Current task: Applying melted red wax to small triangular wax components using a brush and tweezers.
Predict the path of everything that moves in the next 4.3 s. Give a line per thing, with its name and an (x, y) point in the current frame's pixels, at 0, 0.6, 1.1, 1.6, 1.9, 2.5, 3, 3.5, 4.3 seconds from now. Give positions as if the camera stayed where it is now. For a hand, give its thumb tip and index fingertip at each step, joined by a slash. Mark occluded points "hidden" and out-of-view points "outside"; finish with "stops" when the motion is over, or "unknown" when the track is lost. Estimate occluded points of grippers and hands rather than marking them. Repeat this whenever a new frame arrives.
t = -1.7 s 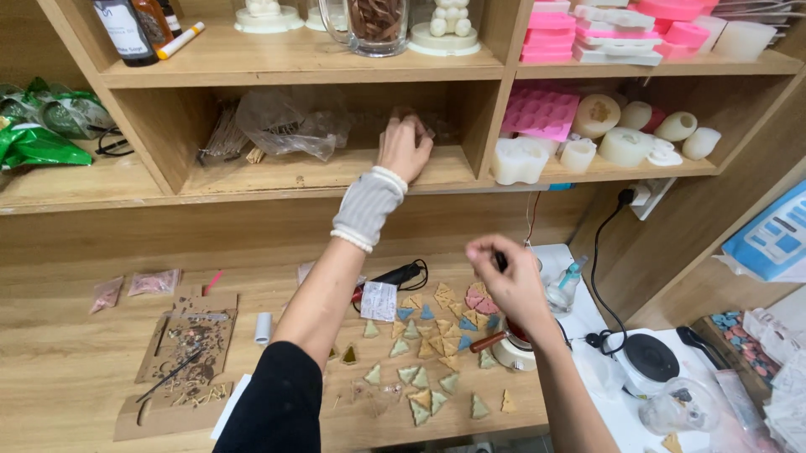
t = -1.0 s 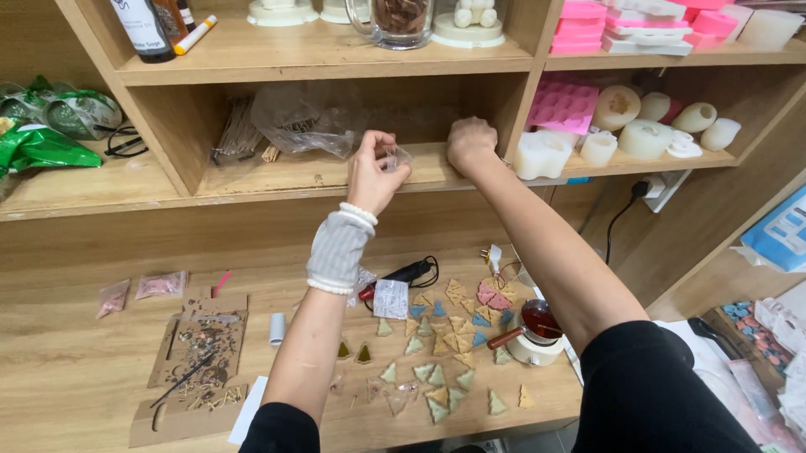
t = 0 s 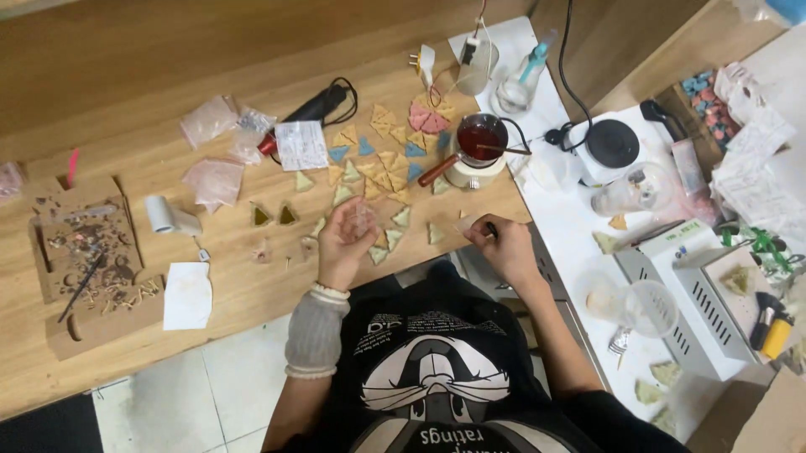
black tweezers: (490, 229) (496, 227) (511, 232) (527, 171) (534, 159) (555, 138) (507, 132) (493, 138) (524, 133)
clear tree-shaped mold: (360, 220) (389, 240) (398, 234) (406, 235) (407, 234) (413, 233) (414, 232) (411, 231) (437, 194)
clear tree-shaped mold: (467, 226) (486, 225) (495, 220) stops
left hand: (374, 230)/(360, 199) (404, 250)/(391, 215) (412, 248)/(399, 212) (423, 250)/(409, 211) (423, 251)/(410, 212) (427, 249)/(415, 212) (428, 248)/(416, 209) (428, 248)/(414, 210) (449, 214)/(436, 171)
right hand: (468, 231)/(478, 230) (491, 226)/(495, 224) (502, 228)/(504, 225) (512, 158)/(511, 176) (522, 149)/(525, 156) (553, 135)/(551, 147) (497, 130)/(495, 126) (481, 136)/(482, 132) (527, 123)/(523, 126)

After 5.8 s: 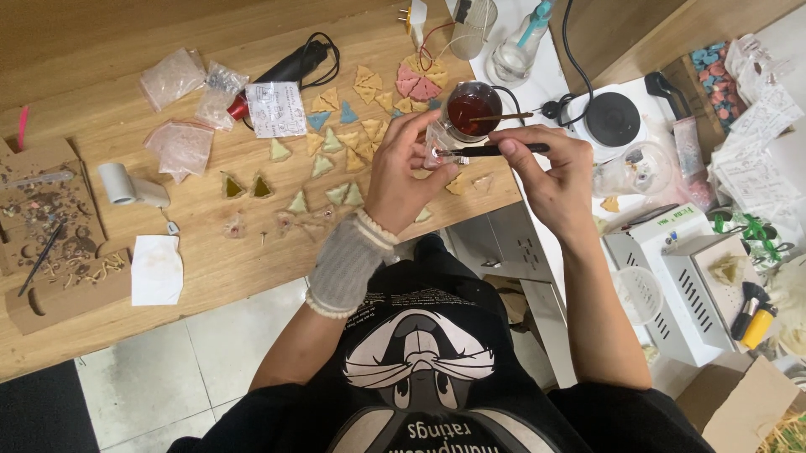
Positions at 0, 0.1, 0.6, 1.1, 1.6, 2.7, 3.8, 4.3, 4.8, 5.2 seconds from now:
black tweezers: (494, 150) (493, 151) (491, 147) (467, 149) (506, 121) (571, 50) (511, 111) (498, 103) (495, 105) (498, 110)
clear tree-shaped mold: (438, 147) (438, 148) (261, 197) (229, 256) hidden hidden (242, 265) stops
clear tree-shaped mold: hidden hidden hidden hidden hidden outside (384, 200) (383, 197) (386, 198) (394, 196)
left hand: (455, 170)/(439, 111) (453, 169)/(437, 111) (285, 202)/(253, 175) (238, 258)/(216, 248) (186, 132)/(135, 108) outside (398, 215)/(381, 183) (394, 212)/(381, 182) (398, 213)/(384, 182) (402, 214)/(389, 182)
right hand: (499, 142)/(496, 136) (499, 141)/(494, 136) (504, 135)/(495, 130) (478, 138)/(469, 134) (528, 111)/(514, 108) (607, 34)/(586, 27) (500, 101)/(500, 106) (488, 93)/(490, 101) (483, 95)/(486, 102) (488, 100)/(491, 104)

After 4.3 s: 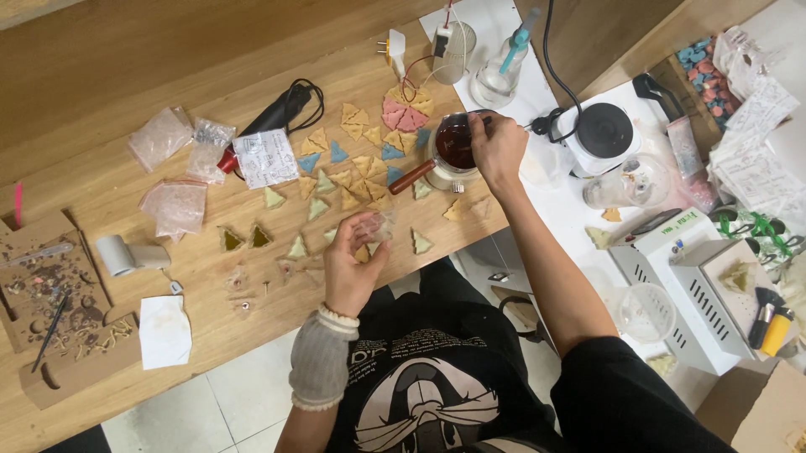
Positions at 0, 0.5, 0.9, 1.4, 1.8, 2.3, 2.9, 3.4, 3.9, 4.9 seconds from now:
black tweezers: (484, 122) (481, 124) (484, 129) (482, 132) (495, 134) (487, 126) (485, 123) (477, 122) (482, 122) (478, 155)
clear tree-shaped mold: (375, 229) (378, 229) (386, 227) (391, 229) (399, 208) (398, 213) (400, 214) (399, 215) (401, 215) (421, 182)
left hand: (388, 243)/(373, 215) (392, 244)/(375, 214) (396, 244)/(380, 214) (403, 247)/(388, 215) (410, 224)/(395, 191) (410, 231)/(394, 200) (410, 231)/(395, 200) (410, 235)/(398, 202) (412, 234)/(399, 202) (433, 206)/(411, 160)
right hand: (472, 113)/(476, 120) (468, 116)/(472, 122) (473, 120)/(477, 123) (470, 127)/(473, 129) (492, 122)/(495, 125) (477, 117)/(478, 122) (476, 114)/(478, 120) (467, 113)/(470, 116) (471, 115)/(474, 120) (485, 132)/(480, 135)

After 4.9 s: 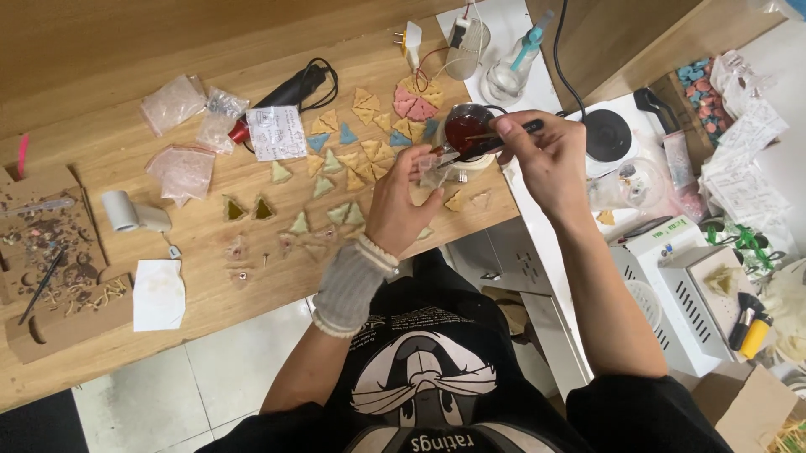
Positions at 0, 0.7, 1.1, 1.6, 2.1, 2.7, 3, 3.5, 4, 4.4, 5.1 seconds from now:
black tweezers: (491, 143) (489, 115) (493, 116) (488, 123) (494, 119) (490, 122) (506, 118) (515, 126) (511, 140) (553, 134) (485, 148)
clear tree-shaped mold: (433, 167) (418, 190) (420, 196) (416, 199) (414, 198) (415, 199) (420, 200) (434, 161) (443, 167) (420, 168) (283, 259)
left hand: (443, 191)/(426, 145) (423, 211)/(411, 172) (427, 215)/(417, 180) (425, 217)/(415, 182) (424, 216)/(412, 181) (425, 217)/(413, 183) (429, 218)/(419, 183) (442, 181)/(428, 135) (453, 192)/(440, 138) (429, 193)/(407, 144) (296, 272)/(272, 259)
right hand: (501, 121)/(494, 125) (481, 113)/(485, 113) (481, 115)/(483, 115) (481, 125)/(479, 125) (485, 118)/(484, 110) (482, 123)/(482, 113) (505, 111)/(502, 102) (525, 113)/(520, 95) (515, 126)/(508, 109) (571, 125)/(564, 109) (504, 134)/(494, 127)

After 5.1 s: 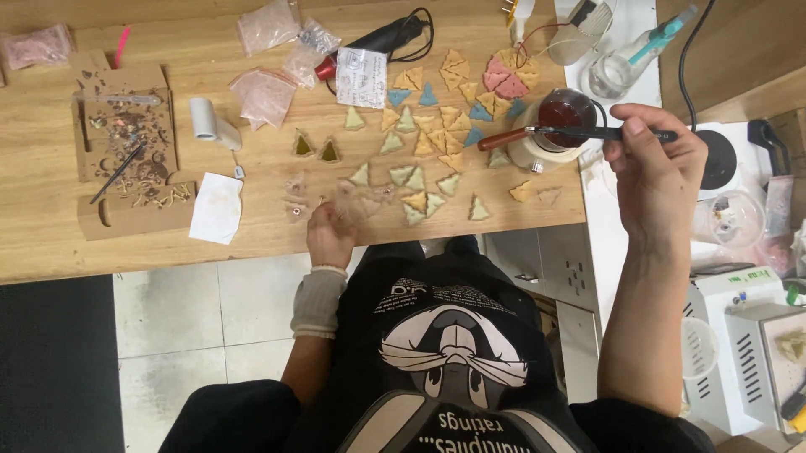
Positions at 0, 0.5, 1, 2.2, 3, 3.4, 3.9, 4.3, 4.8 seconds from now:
black tweezers: (602, 132) (610, 137) (633, 133) (742, 61) (626, 148) (627, 158) (619, 155) (626, 158) (618, 119)
clear tree-shaped mold: (340, 209) hidden hidden (358, 224) stops
clear tree-shaped mold: hidden hidden hidden outside (449, 184) (441, 188) (449, 184) (446, 186) (459, 187)
thin brown stirring stick: (599, 125) (599, 125) (599, 125) (599, 125) (599, 125) (619, 134) (578, 138) (590, 137) (573, 139)
left hand: (352, 223)/(333, 206) (366, 223)/(339, 194) (356, 124)/(333, 89) outside (462, 196)/(450, 164) (451, 200)/(442, 171) (455, 199)/(446, 171) (458, 200)/(448, 171) (468, 201)/(459, 171)
right hand: (631, 120)/(620, 111) (645, 127)/(635, 117) (667, 126)/(653, 117) (792, 54)/(770, 39) (602, 144)/(618, 150) (617, 137)/(616, 142) (604, 143)/(592, 154) (617, 143)/(615, 158) (635, 103)/(619, 111)

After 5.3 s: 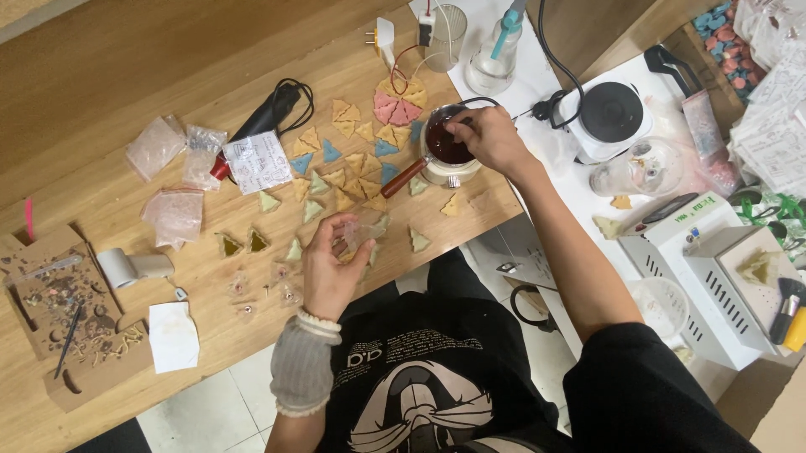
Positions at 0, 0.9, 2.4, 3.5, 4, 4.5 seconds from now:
black tweezers: (463, 122) (468, 121) (456, 185) (458, 196) (459, 200) (461, 189)
clear tree-shaped mold: (360, 233) (364, 232) (409, 190) (407, 200) (402, 200) (312, 216)
left hand: (372, 243)/(354, 217) (374, 245)/(356, 222) (423, 205)/(397, 155) (426, 217)/(396, 165) (423, 216)/(390, 164) (335, 223)/(295, 188)
right hand: (449, 131)/(452, 128) (456, 121)/(456, 127) (451, 184)/(450, 173) (463, 191)/(457, 182) (463, 199)/(457, 190) (467, 183)/(456, 176)

